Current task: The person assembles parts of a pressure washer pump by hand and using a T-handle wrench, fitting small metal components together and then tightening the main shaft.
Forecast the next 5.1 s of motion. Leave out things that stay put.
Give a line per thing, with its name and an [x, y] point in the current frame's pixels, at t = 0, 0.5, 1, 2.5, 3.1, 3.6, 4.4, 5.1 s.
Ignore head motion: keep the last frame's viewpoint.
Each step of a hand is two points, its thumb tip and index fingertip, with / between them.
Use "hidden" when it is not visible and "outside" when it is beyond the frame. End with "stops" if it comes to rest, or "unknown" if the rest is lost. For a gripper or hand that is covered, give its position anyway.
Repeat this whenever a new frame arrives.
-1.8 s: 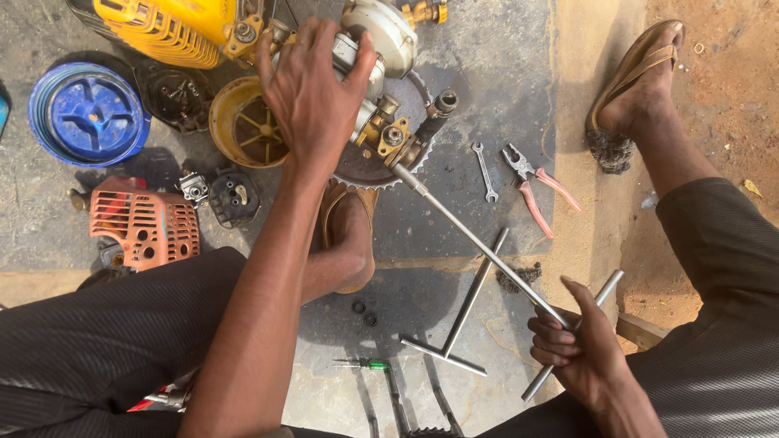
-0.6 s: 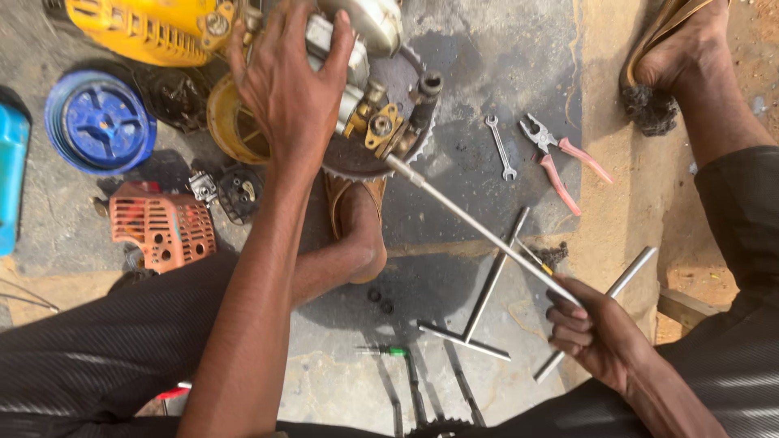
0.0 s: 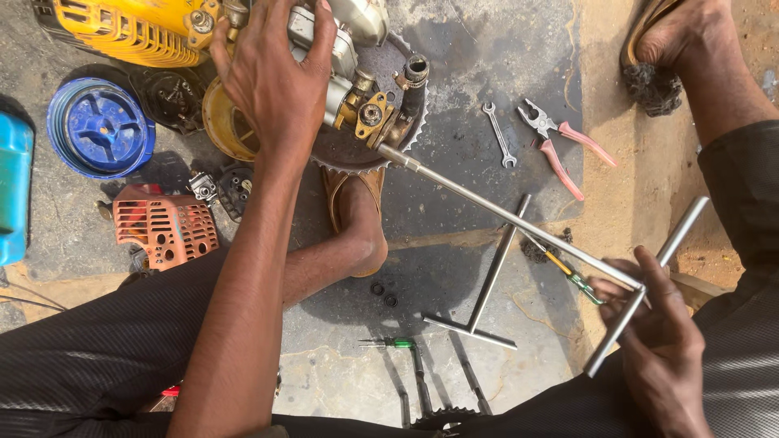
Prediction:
long steel T-handle socket wrench: [526, 226] [508, 237] [567, 243] [540, 198] [536, 191] [539, 196] [547, 188] [526, 177]
left hand: [325, 11]/outside [329, 19]/[297, 6] [323, 17]/[299, 18] [314, 13]/outside [310, 14]/outside [320, 12]/[300, 9] [317, 8]/outside outside
right hand: [604, 315]/[638, 250] [585, 264]/[575, 285] [644, 298]/[619, 292] [653, 271]/[688, 220] [662, 247]/[665, 220] [655, 244]/[661, 209] [667, 260]/[675, 214] [645, 259]/[637, 220]

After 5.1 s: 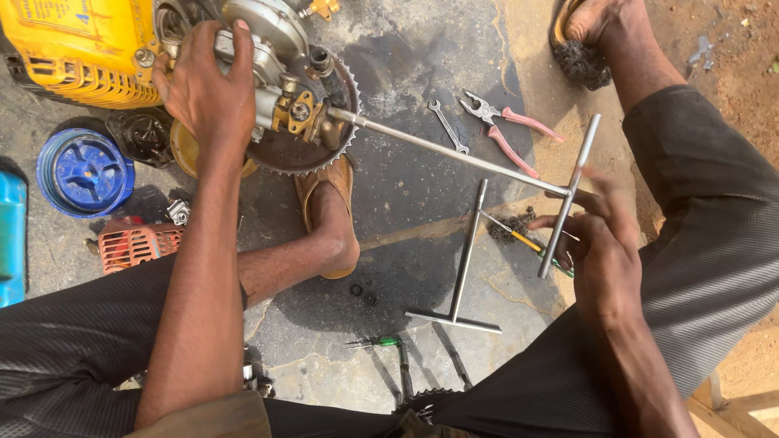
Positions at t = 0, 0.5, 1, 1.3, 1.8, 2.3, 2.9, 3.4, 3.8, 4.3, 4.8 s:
long steel T-handle socket wrench: [465, 158] [462, 162] [463, 161] [464, 161] [464, 167] [467, 167] [469, 169] [470, 161] [466, 175] [471, 161] [469, 166]
right hand: [579, 216]/[571, 182] [557, 198]/[541, 205] [563, 214]/[555, 174] [552, 211]/[542, 201] [586, 200]/[590, 185] [566, 220]/[579, 163] [565, 176]/[538, 211] [562, 215]/[561, 168] [567, 175]/[538, 192] [587, 182]/[608, 149] [555, 212]/[565, 160]

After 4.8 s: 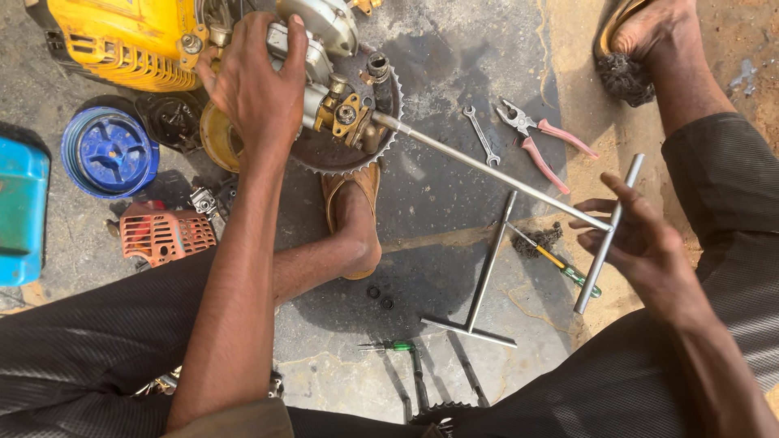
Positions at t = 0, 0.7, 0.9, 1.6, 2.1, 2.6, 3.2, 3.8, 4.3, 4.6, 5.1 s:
long steel T-handle socket wrench: [506, 179] [507, 166] [512, 167] [503, 177] [518, 169] [520, 164] [519, 158] [511, 164] [518, 153] [520, 153] [507, 159]
right hand: [595, 235]/[608, 182] [618, 201]/[624, 190] [611, 228]/[628, 177] [600, 178]/[571, 191] [606, 253]/[628, 175] [591, 210]/[609, 174] [650, 191]/[651, 173] [623, 181]/[595, 181] [632, 202]/[640, 167] [616, 209]/[619, 174] [629, 187]/[626, 168]

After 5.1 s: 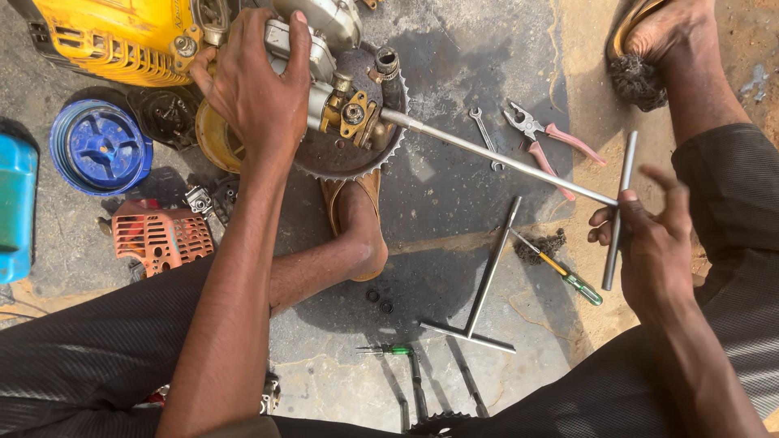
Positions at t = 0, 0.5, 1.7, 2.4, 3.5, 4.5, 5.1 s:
long steel T-handle socket wrench: [514, 164] [527, 160] [514, 176] [534, 156] [530, 166] [542, 159] [538, 160]
right hand: [639, 198]/[636, 178] [633, 211]/[620, 200] [602, 206]/[592, 187] [622, 210]/[631, 182] [643, 234]/[631, 189] [683, 211]/[688, 166] [630, 201]/[613, 184]

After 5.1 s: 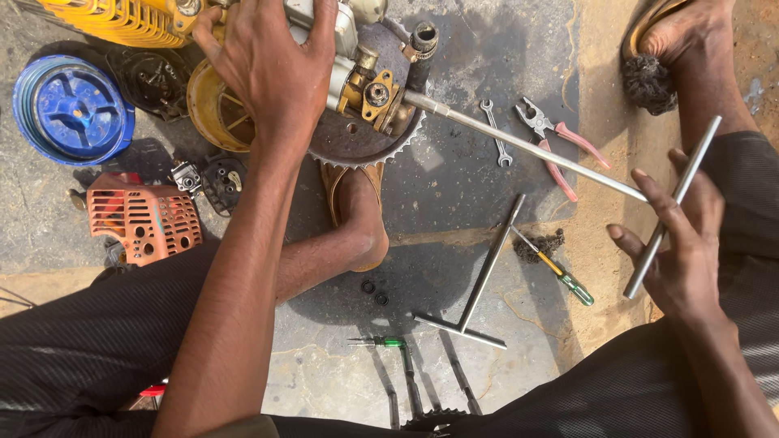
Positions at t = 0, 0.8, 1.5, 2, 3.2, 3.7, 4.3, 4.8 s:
long steel T-handle socket wrench: [555, 159] [561, 169] [548, 174] [549, 170] [552, 165] [541, 163] [544, 164] [548, 173]
right hand: [646, 207]/[631, 189] [673, 198]/[743, 177] [648, 233]/[663, 211] [655, 193]/[641, 209] [653, 192]/[669, 187] [666, 224]/[671, 193] [621, 208]/[637, 208] [653, 194]/[645, 201]

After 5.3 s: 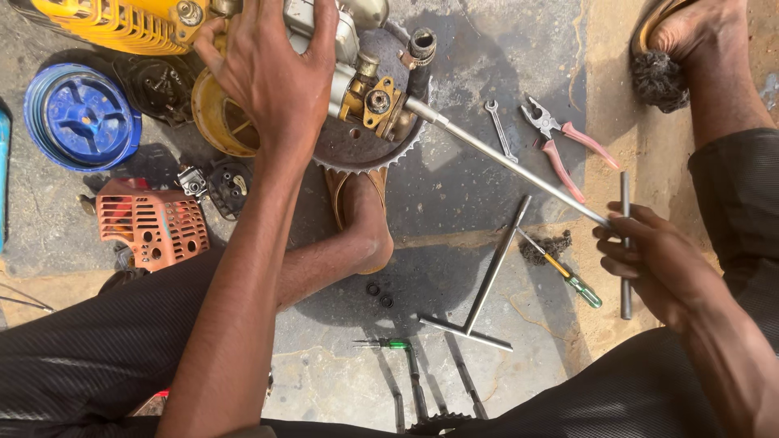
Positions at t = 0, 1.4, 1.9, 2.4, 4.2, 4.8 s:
long steel T-handle socket wrench: [529, 178] [556, 180] [569, 170] [535, 199] [551, 188] [557, 182]
left hand: outside [319, 11]/[295, 8] outside/[292, 27] [308, 2]/[284, 10] [335, 9]/[304, 34] [307, 7]/outside
right hand: [623, 206]/[608, 202] [669, 193]/[659, 211] [680, 252]/[692, 203] [604, 245]/[630, 231] [662, 260]/[685, 206] [643, 255]/[658, 224]

